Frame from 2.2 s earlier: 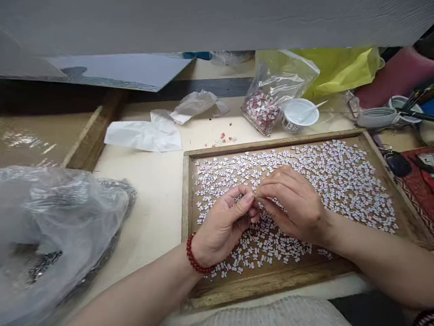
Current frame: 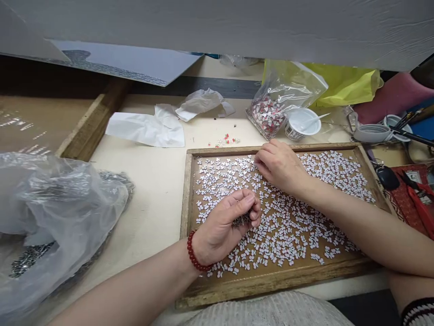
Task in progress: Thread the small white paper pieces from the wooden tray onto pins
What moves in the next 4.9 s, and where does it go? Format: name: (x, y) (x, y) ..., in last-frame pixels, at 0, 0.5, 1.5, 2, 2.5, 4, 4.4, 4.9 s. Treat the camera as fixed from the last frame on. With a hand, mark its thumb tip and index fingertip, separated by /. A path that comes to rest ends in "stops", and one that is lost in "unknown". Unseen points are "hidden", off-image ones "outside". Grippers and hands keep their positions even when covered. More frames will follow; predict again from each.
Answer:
bunch of small metal pins: (241, 220) (241, 219) (244, 213) (238, 222) (239, 222) (239, 209) (236, 221) (238, 220)
left hand: (257, 197)/(256, 208) (257, 197)/(254, 207) (249, 190)/(260, 200) (252, 195)/(256, 204) (256, 198)/(264, 199) (258, 201)/(249, 215) (247, 188)/(246, 215) (252, 193)/(251, 212)
right hand: (258, 161)/(258, 164) (258, 161)/(259, 164) (270, 181)/(270, 185) (265, 166)/(265, 169) (261, 164)/(262, 168) (264, 210)/(261, 212) (268, 156)/(269, 160) (265, 157)/(265, 161)

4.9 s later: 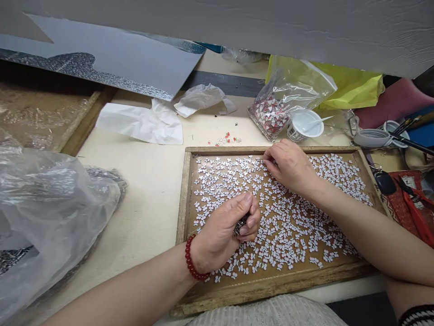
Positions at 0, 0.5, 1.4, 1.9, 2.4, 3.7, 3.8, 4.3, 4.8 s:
bunch of small metal pins: (240, 224) (241, 214) (247, 223) hidden hidden (253, 250) stops
left hand: (255, 195)/(253, 216) (262, 203)/(253, 220) (260, 202)/(260, 212) (259, 203)/(255, 224) (277, 229)/(264, 256) (291, 271)/(272, 277) (292, 272)/(272, 277) (289, 265)/(273, 274) (291, 267)/(272, 273)
right hand: (267, 158)/(266, 162) (264, 209)/(262, 210) (274, 154)/(273, 158) (273, 154)/(272, 158) (271, 189)/(271, 191) (226, 185)/(229, 192) stops

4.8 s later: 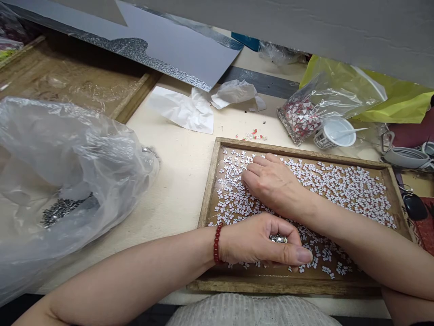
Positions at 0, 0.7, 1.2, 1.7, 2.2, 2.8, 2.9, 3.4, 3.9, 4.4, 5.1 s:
bunch of small metal pins: (279, 239) (278, 237) (278, 236) (277, 234) (278, 233) (271, 206) (271, 205) (271, 204) hidden hidden hidden
left hand: (320, 263)/(295, 267) (316, 261)/(297, 263) (320, 256)/(294, 261) (320, 253)/(294, 259) (316, 248)/(294, 259) (294, 202)/(288, 212) (294, 205)/(286, 211) (292, 203)/(286, 210) (289, 197)/(279, 222) (294, 202)/(282, 221) (295, 206)/(283, 224)
right hand: (249, 177)/(253, 185) (246, 182)/(252, 187) (246, 178)/(250, 184) (248, 179)/(252, 186) (251, 174)/(253, 180) (295, 207)/(297, 209) (295, 206)/(296, 208) (297, 204)/(298, 206) (301, 168)/(299, 171) (312, 159)/(311, 161) unknown

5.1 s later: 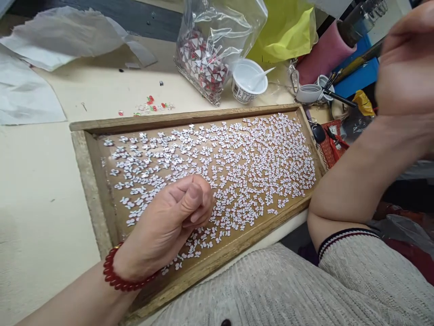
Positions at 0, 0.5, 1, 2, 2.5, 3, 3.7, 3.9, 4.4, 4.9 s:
bunch of small metal pins: hidden hidden (182, 214) (181, 208) (180, 205) (179, 203) (177, 200) (178, 209) (174, 212) hidden
left hand: (201, 184)/(202, 208) (199, 188)/(202, 213) (198, 176)/(198, 209) (193, 173)/(192, 194) (190, 171)/(205, 188) (204, 180)/(210, 204) (203, 184)/(201, 203) (206, 192)/(211, 214) (199, 201)/(202, 220) (203, 186)/(196, 230)

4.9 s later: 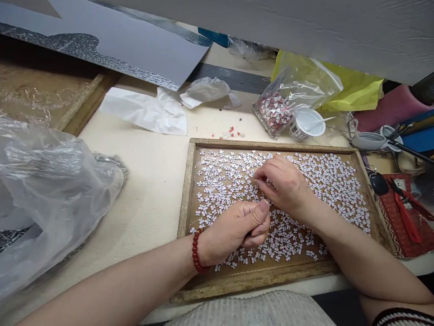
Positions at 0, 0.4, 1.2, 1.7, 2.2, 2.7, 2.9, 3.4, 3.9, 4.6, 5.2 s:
bunch of small metal pins: hidden hidden (245, 202) (248, 217) (250, 216) (251, 214) (248, 217) (243, 212) (247, 210) (249, 206) (250, 214)
left hand: (271, 201)/(255, 235) (280, 211)/(262, 230) (262, 190)/(256, 209) (262, 192)/(271, 213) (276, 207)/(274, 229) (275, 206)/(273, 220) (260, 190)/(264, 213) (253, 189)/(261, 183) (256, 187)/(265, 182) (275, 205)/(269, 210) (261, 191)/(274, 203)
right hand: (259, 178)/(258, 183) (255, 177)/(255, 183) (267, 201)/(266, 201) (263, 171)/(264, 174) (257, 171)/(258, 176) (256, 171)/(258, 175) (261, 181)/(260, 181) (254, 205)/(252, 206) (261, 200)/(259, 202) (273, 207)/(275, 211) (271, 179)/(270, 182)

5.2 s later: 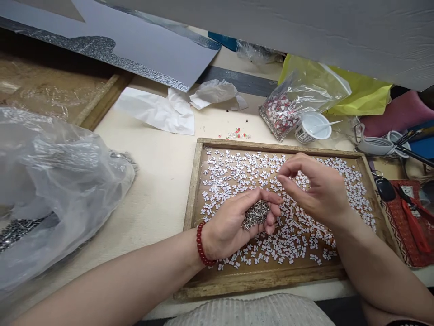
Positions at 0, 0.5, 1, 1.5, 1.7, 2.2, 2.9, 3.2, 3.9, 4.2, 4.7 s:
bunch of small metal pins: (256, 214) (255, 221) (255, 228) stops
left hand: (267, 191)/(279, 203) (280, 207)/(278, 227) stops
right hand: (277, 180)/(276, 183) (257, 174)/(257, 178) (257, 174)/(257, 178) (256, 175)/(257, 178) (254, 175)/(256, 179) (255, 174)/(257, 178) (255, 175)/(255, 180) (255, 175)/(256, 179) (255, 175)/(256, 179) stops

